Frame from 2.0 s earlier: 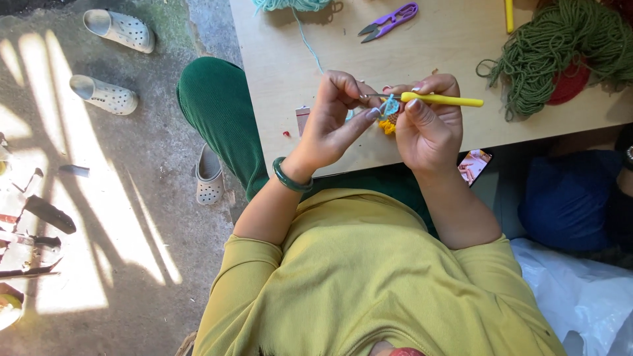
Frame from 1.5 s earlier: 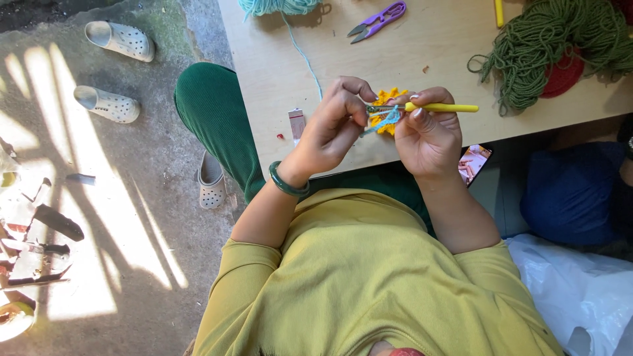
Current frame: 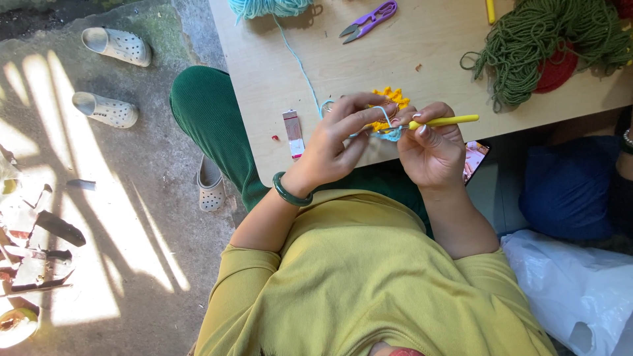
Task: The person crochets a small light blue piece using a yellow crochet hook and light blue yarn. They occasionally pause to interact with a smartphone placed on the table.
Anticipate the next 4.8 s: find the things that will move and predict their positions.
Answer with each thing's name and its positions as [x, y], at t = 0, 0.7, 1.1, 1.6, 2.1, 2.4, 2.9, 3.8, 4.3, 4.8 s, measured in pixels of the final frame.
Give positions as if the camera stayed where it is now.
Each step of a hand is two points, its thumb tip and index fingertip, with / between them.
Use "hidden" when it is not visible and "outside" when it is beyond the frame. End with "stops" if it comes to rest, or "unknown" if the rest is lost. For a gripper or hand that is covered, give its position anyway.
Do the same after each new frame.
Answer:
yellow crochet hook: [433, 123] [433, 141] [445, 129] [435, 123] [430, 120] [431, 122] [433, 127] [432, 129] [433, 130] [436, 133]
small light blue crochet piece: [391, 134] [390, 127] [398, 124] [392, 126] [392, 127] [392, 129] [390, 133] stops
left hand: [364, 124]/[393, 109] [385, 132]/[395, 117] [387, 132]/[389, 102] [386, 132]/[386, 105] [386, 134]/[387, 109] [387, 133]/[390, 109] [393, 141]/[390, 111] [393, 140]/[391, 105] [391, 144]/[391, 112] [389, 146]/[392, 117]
right hand: [420, 128]/[425, 120] [409, 135]/[411, 130] [423, 124]/[430, 124] [424, 125]/[430, 121] [427, 124]/[428, 117] [428, 126]/[429, 120] [424, 129]/[427, 126] [420, 130]/[424, 128] [422, 130]/[426, 129] [425, 135]/[431, 132]

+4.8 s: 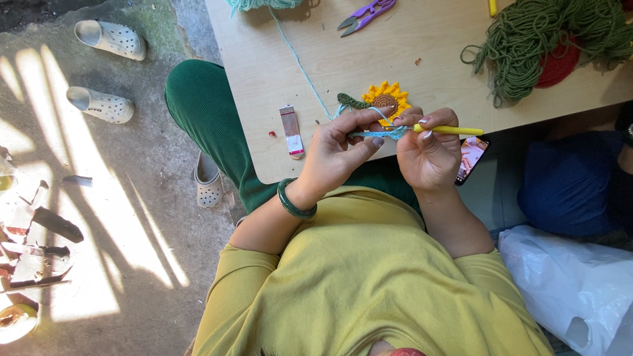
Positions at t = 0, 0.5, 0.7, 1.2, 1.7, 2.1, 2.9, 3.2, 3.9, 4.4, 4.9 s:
yellow crochet hook: [436, 129] [438, 130] [438, 131] [440, 131] [443, 131] [446, 132] [450, 133] [450, 133] [448, 133] [450, 132] [456, 147]
left hand: [388, 143]/[391, 113] [387, 143]/[390, 115] [389, 142]/[391, 115] [386, 144]/[391, 115] [387, 144]/[390, 110] [385, 141]/[389, 107] [382, 139]/[385, 101] [382, 138]/[385, 100] [381, 138]/[384, 101] [377, 137]/[383, 102] [376, 133]/[383, 102]
right hand: [424, 131]/[430, 127] [426, 133]/[431, 129] [425, 132]/[431, 130] [428, 132]/[433, 129] [430, 131]/[435, 128] [430, 133]/[436, 130] [431, 133]/[434, 130] [430, 133]/[435, 129] [428, 133]/[434, 131] [431, 131]/[436, 127] [424, 145]/[424, 144]

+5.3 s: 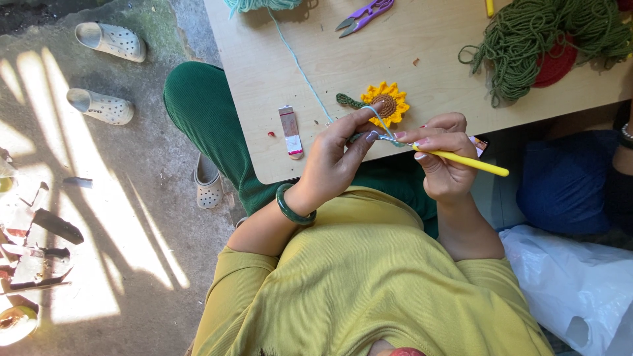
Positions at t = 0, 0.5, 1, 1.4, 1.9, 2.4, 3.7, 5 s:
left hand: [376, 134]/[382, 101] [376, 133]/[383, 102] [376, 133]/[383, 102] [377, 135]/[382, 102] [395, 147]/[387, 93] [392, 147]/[389, 93] [385, 144]/[389, 104] [385, 145]/[383, 96]

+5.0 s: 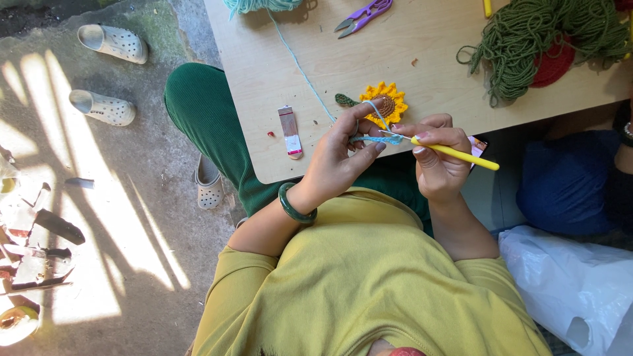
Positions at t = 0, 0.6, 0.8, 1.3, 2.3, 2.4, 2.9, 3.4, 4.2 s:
left hand: [384, 145]/[381, 97] [393, 146]/[388, 99] [390, 148]/[387, 103] [391, 150]/[387, 102] [391, 153]/[387, 106] stops
right hand: [414, 143]/[415, 142] [412, 150]/[415, 148] [418, 147]/[422, 146] [422, 149]/[429, 147] [420, 153]/[426, 151] [422, 156]/[428, 152] [426, 155]/[432, 151] stops

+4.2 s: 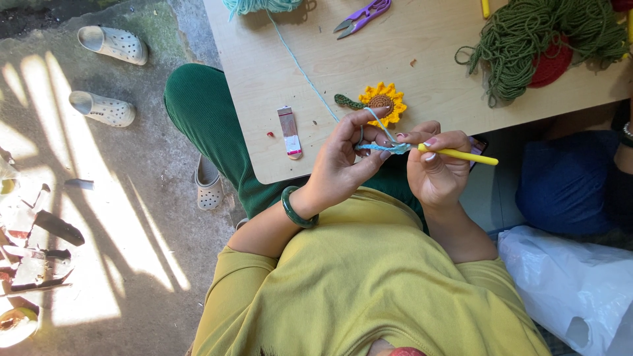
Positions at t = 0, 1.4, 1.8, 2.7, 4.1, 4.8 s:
yellow crochet hook: [446, 151] [450, 174] [444, 174] [420, 191] [453, 165] [451, 154]
small light blue crochet piece: [395, 148] [388, 151] [388, 149] [383, 140] [392, 146] [397, 153]
left hand: [388, 153]/[383, 107] [375, 147]/[381, 117] [374, 147]/[378, 117] [385, 141]/[379, 113] [379, 144]/[381, 102] [400, 157]/[403, 116]
right hand: [426, 151]/[430, 149] [419, 169]/[415, 168] [414, 167]/[411, 167] [398, 173]/[396, 169] [416, 159]/[407, 154] [427, 157]/[430, 154]

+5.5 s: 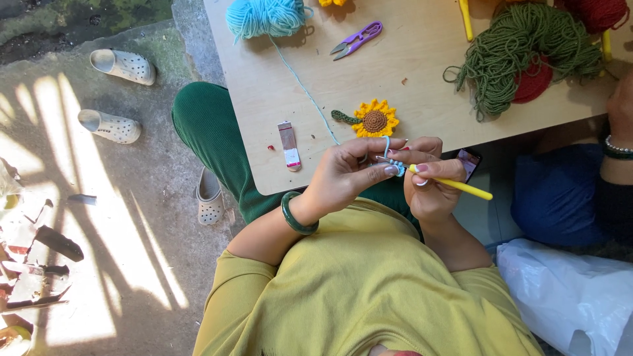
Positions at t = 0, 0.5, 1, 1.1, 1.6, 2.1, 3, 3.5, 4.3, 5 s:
yellow crochet hook: [439, 179] [419, 197] [440, 176] [441, 175] [445, 175] [446, 162] [426, 188] [442, 169] [449, 174] [454, 159]
small light blue crochet piece: [396, 168] [397, 162] [394, 163] [394, 164] [390, 166] [393, 167] [397, 156] [393, 156] [386, 163] [383, 163]
left hand: [395, 171]/[400, 139] [399, 164]/[393, 125] [391, 169]/[388, 132] [391, 169]/[388, 132] [385, 169]/[388, 134] [388, 169]/[390, 139] [395, 153]/[396, 121] [392, 159]/[387, 117] [385, 165]/[388, 129] [384, 166]/[389, 137]
right hand: [412, 180]/[410, 174] [392, 182]/[395, 182] [419, 177]/[420, 175] [418, 179]/[422, 175] [424, 182]/[428, 177] [437, 168]/[434, 163] [403, 178]/[405, 175] [423, 172]/[425, 171] [426, 180]/[428, 174] [444, 162]/[439, 160]

